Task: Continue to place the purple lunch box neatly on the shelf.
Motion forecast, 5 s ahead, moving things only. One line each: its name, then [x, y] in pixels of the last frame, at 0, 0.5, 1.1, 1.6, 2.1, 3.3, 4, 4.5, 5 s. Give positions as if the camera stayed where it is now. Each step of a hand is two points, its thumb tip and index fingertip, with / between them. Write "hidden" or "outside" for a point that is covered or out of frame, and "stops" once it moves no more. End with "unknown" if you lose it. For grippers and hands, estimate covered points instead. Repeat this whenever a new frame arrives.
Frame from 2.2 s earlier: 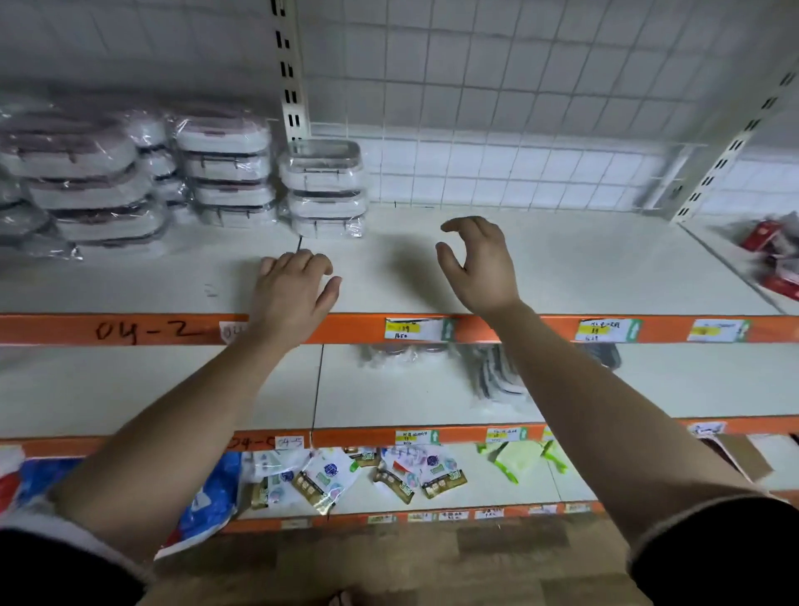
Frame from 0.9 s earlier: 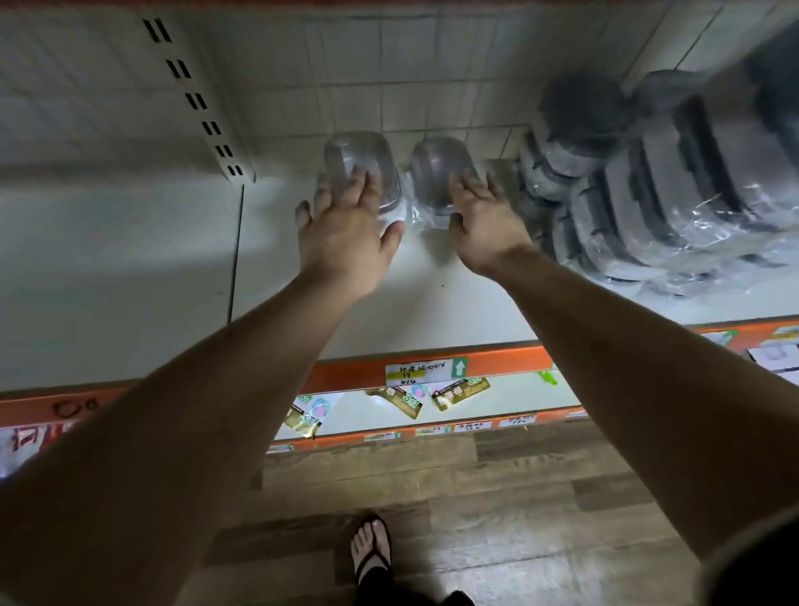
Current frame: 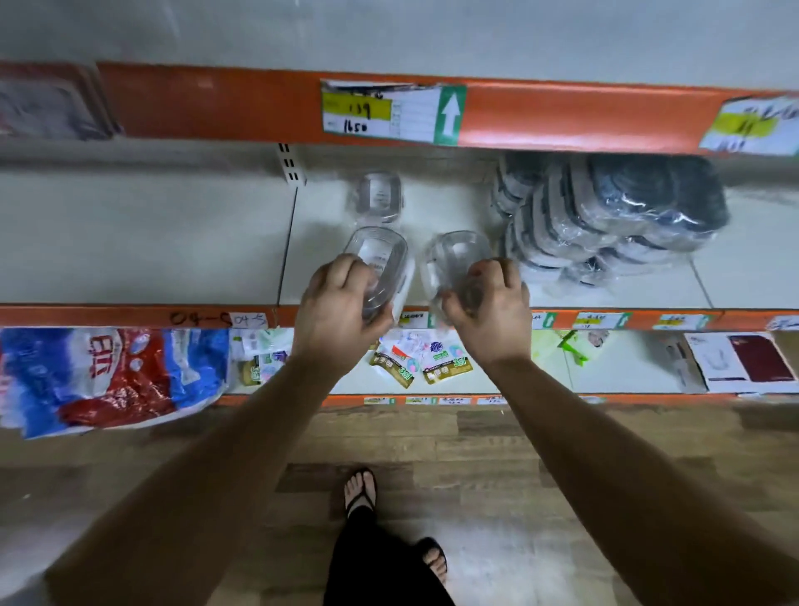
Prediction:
purple lunch box in plastic wrap: [377, 267] [385, 275] [249, 27] outside outside outside stops
purple lunch box in plastic wrap: [458, 271] [551, 301] [514, 37] outside outside outside outside outside outside
left hand: [384, 307]/[365, 290] [375, 370]/[350, 314] [255, 71]/outside outside outside outside outside outside [327, 146]/[319, 141]
right hand: [447, 291]/[471, 277] [541, 354]/[572, 320] [532, 56]/[545, 13] outside outside outside outside outside [608, 32]/[605, 15]

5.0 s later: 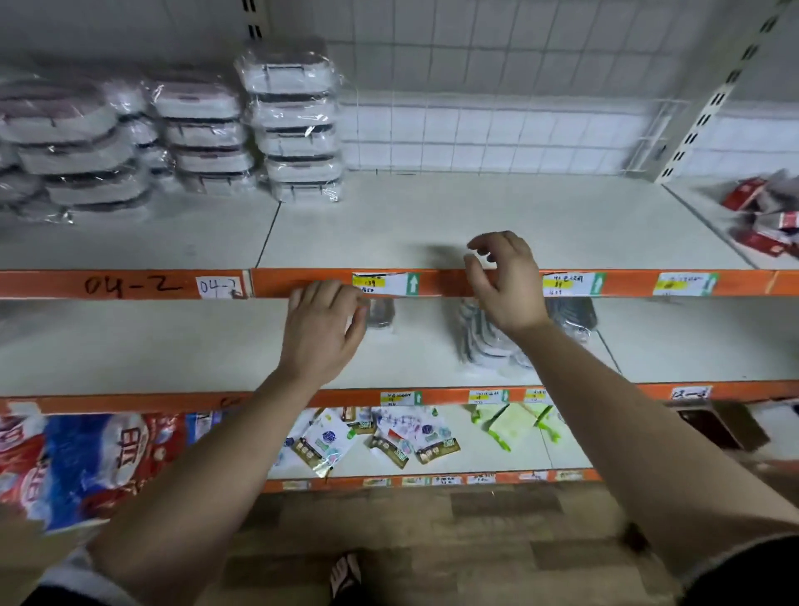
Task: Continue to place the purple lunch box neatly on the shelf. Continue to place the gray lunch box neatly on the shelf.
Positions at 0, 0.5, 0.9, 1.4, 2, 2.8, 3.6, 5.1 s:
purple lunch box in plastic wrap: [380, 312] [380, 312] [380, 312] [384, 315] [414, 338] [434, 381] [330, 244] [273, 23]
gray lunch box in plastic wrap: hidden [521, 311] [521, 311] [515, 299] [521, 304] [542, 344] [434, 232] [412, 212]
left hand: [357, 306]/[352, 301] [406, 391]/[397, 369] [396, 355]/[391, 332] [396, 333]/[381, 316] [418, 354]/[400, 331] [432, 409]/[415, 370] [335, 256]/[323, 218] [332, 149]/[334, 149]
right hand: [473, 259]/[472, 251] [484, 377]/[486, 362] [505, 323]/[521, 306] [500, 309]/[510, 301] [508, 316]/[521, 306] [539, 367]/[559, 347] [451, 240]/[453, 215] [417, 225]/[426, 216]

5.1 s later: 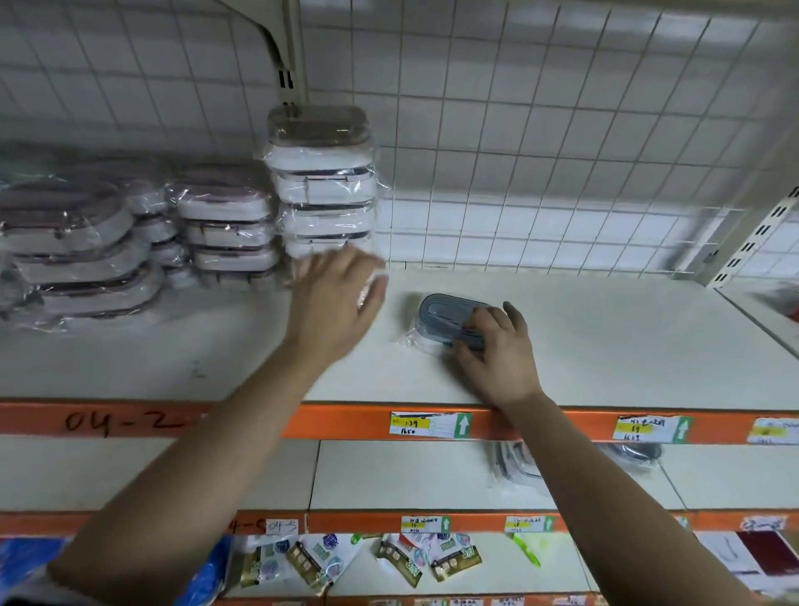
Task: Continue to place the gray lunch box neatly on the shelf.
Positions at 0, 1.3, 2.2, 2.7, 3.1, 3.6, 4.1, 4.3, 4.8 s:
gray lunch box in plastic wrap: [454, 325] [427, 282] stops
gray lunch box in plastic wrap: hidden hidden [589, 445] [574, 427] [582, 446] [618, 527] [618, 467] [521, 407] [456, 356]
gray lunch box in plastic wrap: [632, 434] [632, 434] [632, 434] [631, 430] [645, 447] [718, 536] [769, 482] [675, 429] [580, 362]
left hand: [379, 275]/[377, 269] [413, 355]/[400, 354] [602, 507]/[591, 485] [595, 451]/[566, 432] [598, 467]/[572, 453] [638, 564]/[601, 538] [637, 514]/[598, 478] [527, 429]/[502, 405] [473, 388]/[448, 354]
right hand: [461, 343]/[471, 332] [476, 311]/[476, 288] [672, 506]/[668, 487] [608, 449]/[622, 431] [626, 463]/[635, 452] [695, 563]/[709, 539] [734, 511]/[751, 486] [663, 450]/[662, 419] [586, 379]/[581, 366]

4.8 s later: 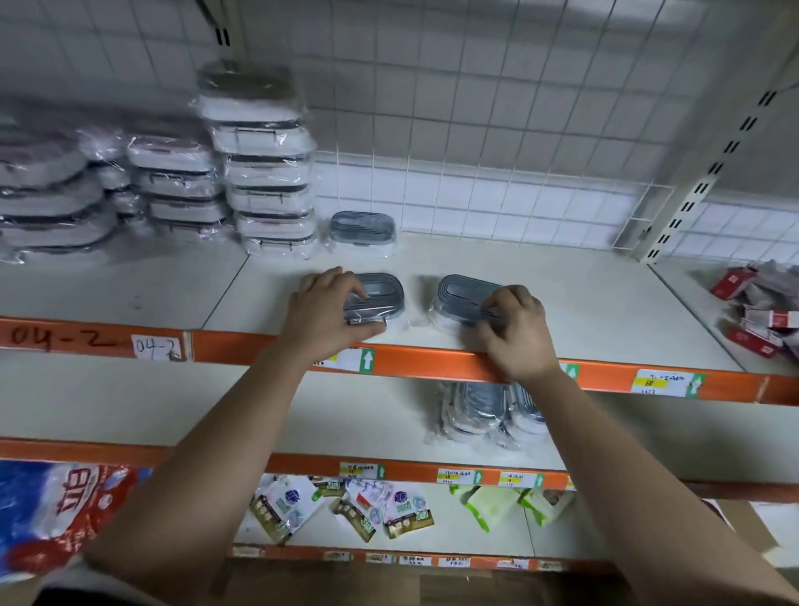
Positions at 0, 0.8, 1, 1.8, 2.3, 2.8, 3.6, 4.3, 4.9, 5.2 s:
gray lunch box in plastic wrap: [368, 300] [371, 215] [370, 213] [360, 223] stops
gray lunch box in plastic wrap: [472, 306] [463, 297] [462, 295] [445, 302] [379, 196] [360, 186] stops
gray lunch box in plastic wrap: [479, 402] [479, 402] [479, 402] [479, 402] [479, 402] [479, 402] [479, 402] [479, 402] [488, 399] [490, 434]
gray lunch box in plastic wrap: [545, 401] [545, 401] [545, 401] [545, 401] [545, 401] [545, 401] [545, 401] [545, 401] [544, 408] [572, 448]
left hand: [380, 328]/[362, 299] [373, 221]/[365, 200] [366, 217]/[361, 199] [342, 302]/[333, 304] [348, 302]/[334, 307] [344, 297]/[334, 302] [416, 344]/[400, 341] [507, 439]/[495, 394] [496, 424]/[483, 409] [496, 471]/[482, 451]
right hand: [483, 325]/[485, 316] [467, 299]/[479, 297] [466, 295]/[477, 297] [441, 320]/[455, 304] [374, 213]/[389, 192] [364, 193]/[369, 179] [527, 315]/[527, 299] [547, 446]/[553, 418] [531, 418]/[547, 418] [553, 465]/[572, 462]

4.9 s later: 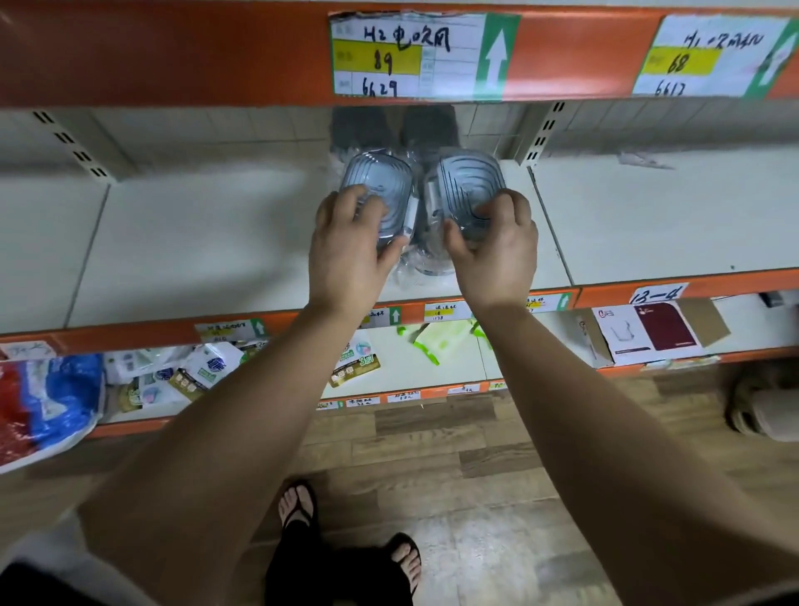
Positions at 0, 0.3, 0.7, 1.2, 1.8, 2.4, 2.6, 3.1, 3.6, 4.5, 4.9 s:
gray lunch box in plastic wrap: [378, 196] [363, 245] [312, 286] outside outside outside outside stops
gray lunch box in plastic wrap: [468, 195] [499, 244] [572, 269] outside outside outside outside outside outside outside outside
left hand: [398, 237]/[377, 217] [381, 305]/[358, 278] [339, 401]/[299, 340] outside outside outside outside outside outside [179, 60]/[177, 103] [376, 291]/[366, 286]
right hand: [451, 219]/[479, 217] [474, 282]/[507, 274] [537, 355]/[576, 335] outside outside outside outside outside outside [470, 26]/[472, 11] [513, 271]/[518, 240]

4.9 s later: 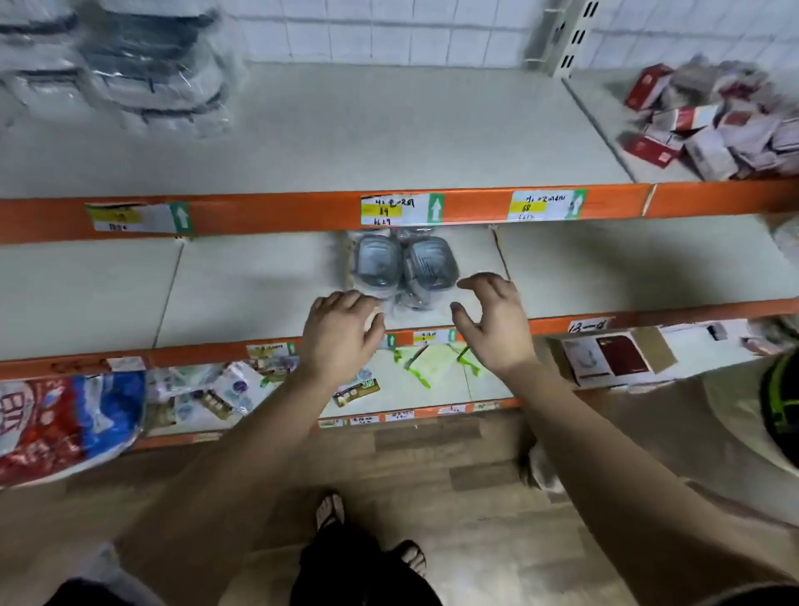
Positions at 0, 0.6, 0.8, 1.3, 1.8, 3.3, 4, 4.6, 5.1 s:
gray lunch box in plastic wrap: [377, 264] [378, 260] [379, 262] [385, 290] [391, 304] outside outside outside outside
gray lunch box in plastic wrap: [431, 265] [427, 264] [427, 264] [445, 288] [493, 307] [319, 120] [306, 112] [298, 118] outside
left hand: [379, 317]/[373, 316] [400, 287]/[382, 258] [396, 283]/[379, 267] [387, 322]/[377, 307] [392, 352]/[376, 329] outside outside [93, 101]/[106, 120] [100, 137]/[103, 161]
right hand: [457, 307]/[461, 289] [422, 288]/[434, 264] [419, 281]/[434, 272] [435, 306]/[450, 298] [478, 335]/[498, 321] [320, 121]/[344, 126] [320, 122]/[336, 122] [306, 132]/[330, 131] outside

